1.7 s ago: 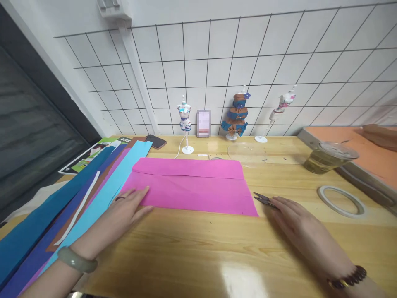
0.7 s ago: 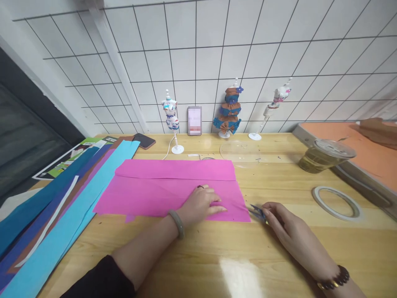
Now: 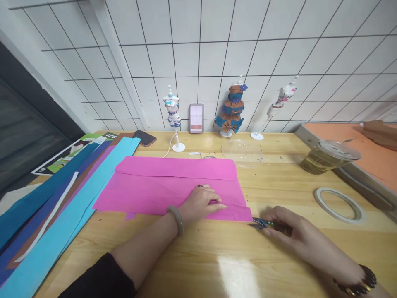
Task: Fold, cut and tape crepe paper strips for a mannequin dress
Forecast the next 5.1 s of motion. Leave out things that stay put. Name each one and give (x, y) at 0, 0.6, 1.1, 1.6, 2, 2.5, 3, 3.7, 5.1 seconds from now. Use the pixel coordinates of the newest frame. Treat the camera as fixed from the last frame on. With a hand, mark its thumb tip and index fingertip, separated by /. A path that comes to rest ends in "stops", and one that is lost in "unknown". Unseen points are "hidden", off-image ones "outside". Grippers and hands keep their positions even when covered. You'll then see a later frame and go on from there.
yellow and black utility knife: (268, 224) (263, 222) (263, 223) (261, 223) (261, 223) (260, 223) stops
right hand: (267, 230)/(263, 226) (257, 227)/(252, 223) (259, 227)/(255, 226) (255, 229)/(250, 224) (255, 228)/(250, 226) (251, 229)/(247, 224) (251, 228)/(248, 223) (250, 228)/(246, 224) (244, 226)/(250, 228)

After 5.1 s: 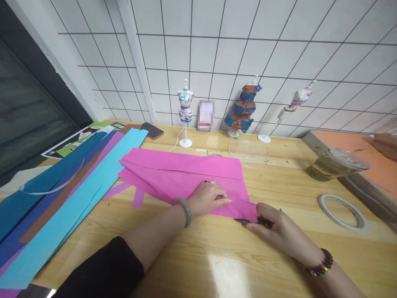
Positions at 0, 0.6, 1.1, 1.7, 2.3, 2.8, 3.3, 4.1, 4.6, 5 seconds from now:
right hand: (249, 223)/(254, 226) (249, 223)/(249, 222) (249, 224)/(250, 224) (249, 224)/(246, 220) (249, 224)/(248, 222) (249, 224)/(248, 222) (249, 224)/(253, 225) (247, 223)/(248, 221) (246, 224)/(241, 218) (244, 224)/(239, 216)

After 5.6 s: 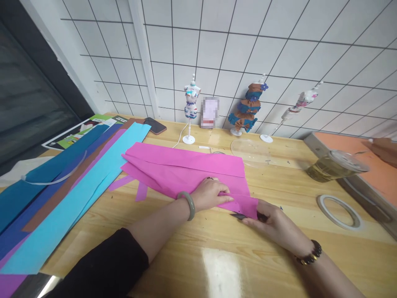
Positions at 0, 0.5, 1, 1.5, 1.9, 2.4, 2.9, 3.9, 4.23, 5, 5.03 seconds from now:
yellow and black utility knife: (260, 218) (244, 215) (240, 216) (240, 215) (236, 215) (236, 214) (242, 215) (242, 214) (240, 213) stops
right hand: (245, 219)/(243, 214) (245, 218)/(241, 211) (241, 218)/(237, 212) (243, 219)/(237, 212) (239, 217)/(238, 214) (239, 218)/(235, 213) (235, 217)/(232, 213) (233, 218)/(230, 213) (231, 217)/(231, 214) (229, 216)/(232, 217) (228, 216)/(232, 218)

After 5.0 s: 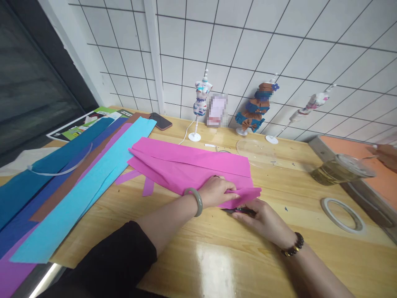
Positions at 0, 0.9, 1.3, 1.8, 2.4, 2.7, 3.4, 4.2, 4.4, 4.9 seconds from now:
yellow and black utility knife: (244, 211) (240, 210) (240, 210) (239, 211) (237, 210) (236, 210) (234, 210) (229, 209) (228, 209) (225, 208)
left hand: (239, 197)/(234, 198) (237, 197)/(233, 198) (238, 197)/(233, 197) (240, 193)/(233, 195) (240, 193)/(233, 196) (240, 192)/(232, 195) (240, 190)/(232, 195) stops
right hand: (235, 214)/(237, 216) (232, 214)/(231, 212) (231, 213)/(232, 212) (230, 214)/(230, 211) (228, 213)/(227, 211) (227, 212)/(227, 210) (225, 213)/(221, 209) (221, 212)/(219, 209) (221, 212)/(217, 209) (217, 212)/(216, 207)

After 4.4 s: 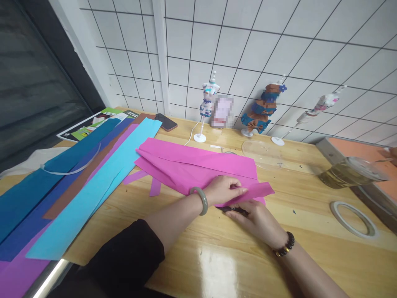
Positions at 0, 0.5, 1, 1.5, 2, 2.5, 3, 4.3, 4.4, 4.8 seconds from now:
pink crepe paper sheet: (200, 169) (199, 169) (199, 169) (201, 172) (203, 174) (206, 177) (220, 187) (222, 192) (222, 192) (214, 183)
yellow and black utility knife: (236, 210) (233, 209) (232, 210) (261, 222) (299, 219) (322, 236) (322, 236) (305, 237) (300, 235) (292, 231)
left hand: (248, 191)/(238, 196) (247, 190)/(239, 194) (247, 189)/(239, 194) (247, 190)/(241, 193) (245, 197)/(243, 191) (221, 192)/(219, 179) (176, 196)/(176, 180) (163, 173)/(165, 165) (164, 169)/(163, 163) (161, 153)/(159, 154)
right hand: (228, 213)/(224, 210) (225, 213)/(223, 209) (224, 212)/(222, 210) (258, 228)/(251, 215) (298, 227)/(296, 212) (267, 221)/(257, 213) (292, 216)/(290, 209) (317, 258)/(309, 240) (310, 256)/(304, 239) (301, 250)/(295, 236)

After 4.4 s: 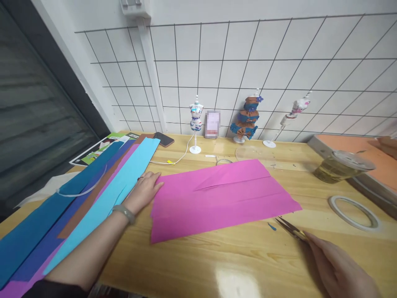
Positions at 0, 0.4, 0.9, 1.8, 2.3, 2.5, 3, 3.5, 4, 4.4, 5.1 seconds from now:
pink crepe paper sheet: (220, 198) (212, 191) stops
yellow and black utility knife: (297, 232) (288, 228) (285, 227) (264, 225) (261, 222) (259, 222) (252, 221) (249, 221) (248, 220) stops
left hand: (163, 182)/(163, 177) (160, 167)/(158, 169) (225, 208)/(219, 201) (224, 202)/(220, 204) (222, 200)/(221, 202) (222, 200)/(222, 202) (226, 210)/(226, 192) (228, 218)/(228, 209) (225, 210)/(226, 209) stops
right hand: (313, 254)/(305, 237) (302, 248)/(296, 235) (295, 243)/(291, 230) (265, 235)/(261, 225) (264, 233)/(260, 223) (260, 229)/(254, 221) (248, 227)/(245, 220) (245, 225)/(241, 217) (244, 225)/(240, 220) (245, 224)/(243, 224) (242, 225)/(240, 222)

